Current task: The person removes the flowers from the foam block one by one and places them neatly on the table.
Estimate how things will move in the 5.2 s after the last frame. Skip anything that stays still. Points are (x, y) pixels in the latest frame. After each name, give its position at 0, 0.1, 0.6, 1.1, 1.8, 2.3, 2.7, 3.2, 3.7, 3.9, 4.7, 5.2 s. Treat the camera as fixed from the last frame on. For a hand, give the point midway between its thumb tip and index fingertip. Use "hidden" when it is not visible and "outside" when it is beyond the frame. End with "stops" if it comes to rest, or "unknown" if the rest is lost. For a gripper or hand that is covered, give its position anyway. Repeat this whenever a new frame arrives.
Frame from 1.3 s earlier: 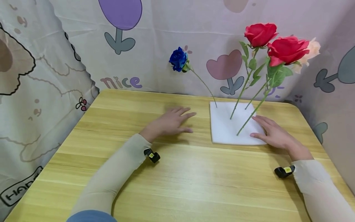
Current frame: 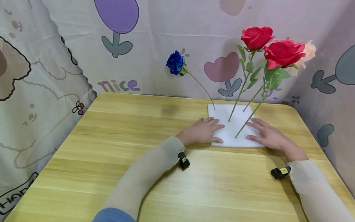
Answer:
white foam block: (234, 125) (234, 125) (231, 126) (224, 126) (207, 125) (197, 123) stops
large red rose: (269, 85) (269, 85) (265, 86) (255, 85) (228, 84) (210, 82) (206, 81) stops
red rose: (248, 70) (248, 70) (246, 70) (235, 70) (212, 70) (198, 68) (195, 66) stops
blue rose: (189, 73) (189, 73) (186, 73) (177, 73) (158, 72) (148, 71) stops
peach rose: (285, 71) (284, 71) (282, 71) (273, 71) (250, 68) (236, 66) (233, 65) stops
right hand: (246, 131) (246, 131) (244, 131) (236, 133) (219, 133) (208, 130) (204, 129) (205, 128) (199, 120) (196, 121) (192, 126) (192, 126)

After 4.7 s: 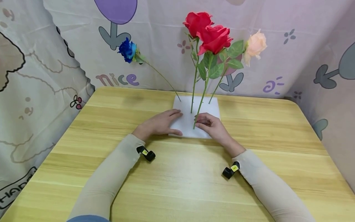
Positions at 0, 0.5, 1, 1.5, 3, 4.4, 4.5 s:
large red rose: (208, 73) (208, 73) (205, 73) (205, 75) (212, 74) (220, 64) (218, 64)

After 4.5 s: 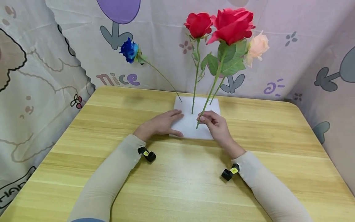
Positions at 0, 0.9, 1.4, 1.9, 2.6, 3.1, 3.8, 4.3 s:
large red rose: (221, 65) (231, 66) (237, 74) (252, 86) (252, 105) (248, 113) (236, 122) (232, 126)
right hand: (198, 118) (211, 118) (220, 123) (230, 133) (244, 144) (246, 145) (239, 146) (237, 149)

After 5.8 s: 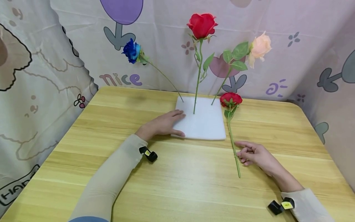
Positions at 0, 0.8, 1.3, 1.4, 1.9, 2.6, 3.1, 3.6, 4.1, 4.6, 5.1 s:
right hand: (235, 150) (236, 148) (233, 140) (232, 138) (224, 129) (210, 117) (204, 111) (198, 107) (193, 106) (191, 106) (190, 107)

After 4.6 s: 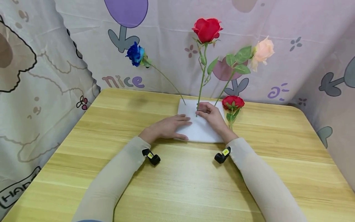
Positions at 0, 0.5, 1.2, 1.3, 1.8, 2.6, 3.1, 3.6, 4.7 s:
red rose: (205, 64) (205, 64) (205, 64) (207, 64) (208, 65) (211, 67) (212, 66) (223, 64) (217, 57)

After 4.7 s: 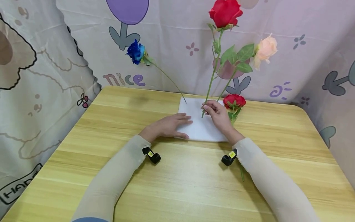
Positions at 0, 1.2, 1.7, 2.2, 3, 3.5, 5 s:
red rose: (218, 55) (217, 62) (227, 65) (239, 67) (259, 74) (268, 87) (264, 122)
right hand: (201, 106) (207, 112) (216, 116) (224, 120) (241, 128) (251, 139) (264, 158)

